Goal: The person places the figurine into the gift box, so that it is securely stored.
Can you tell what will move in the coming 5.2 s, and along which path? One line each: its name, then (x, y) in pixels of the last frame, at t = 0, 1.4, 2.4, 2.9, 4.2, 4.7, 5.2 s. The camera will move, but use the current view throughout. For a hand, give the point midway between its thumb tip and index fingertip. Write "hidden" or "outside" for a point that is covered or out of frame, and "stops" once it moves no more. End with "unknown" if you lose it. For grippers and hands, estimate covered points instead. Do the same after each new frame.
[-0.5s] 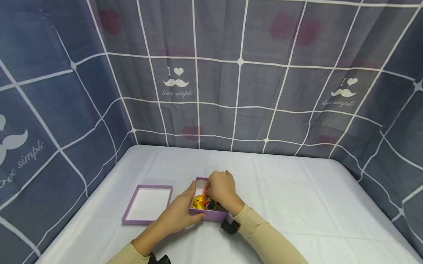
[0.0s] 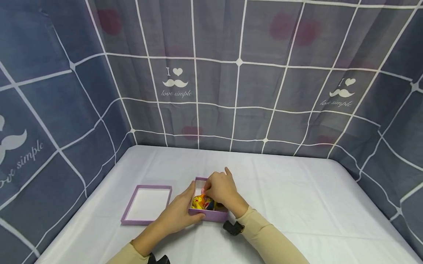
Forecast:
purple gift box lid: (147, 205) (147, 205) (145, 205) (148, 208) (177, 176) (198, 171) (209, 171)
left hand: (198, 199) (148, 165) (136, 184) (130, 193) (151, 165) (173, 165) (188, 174)
right hand: (203, 193) (187, 178) (160, 203) (160, 210) (193, 168) (217, 163) (228, 169)

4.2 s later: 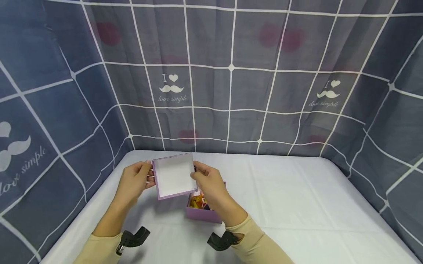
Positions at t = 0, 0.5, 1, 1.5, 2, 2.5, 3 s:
purple gift box lid: (175, 176) (195, 171) (206, 170) (208, 179) (209, 190) (206, 194) (206, 197)
left hand: (149, 166) (171, 166) (185, 174) (187, 192) (186, 205) (185, 209) (184, 213)
right hand: (190, 168) (212, 162) (223, 168) (224, 190) (222, 205) (220, 212) (220, 212)

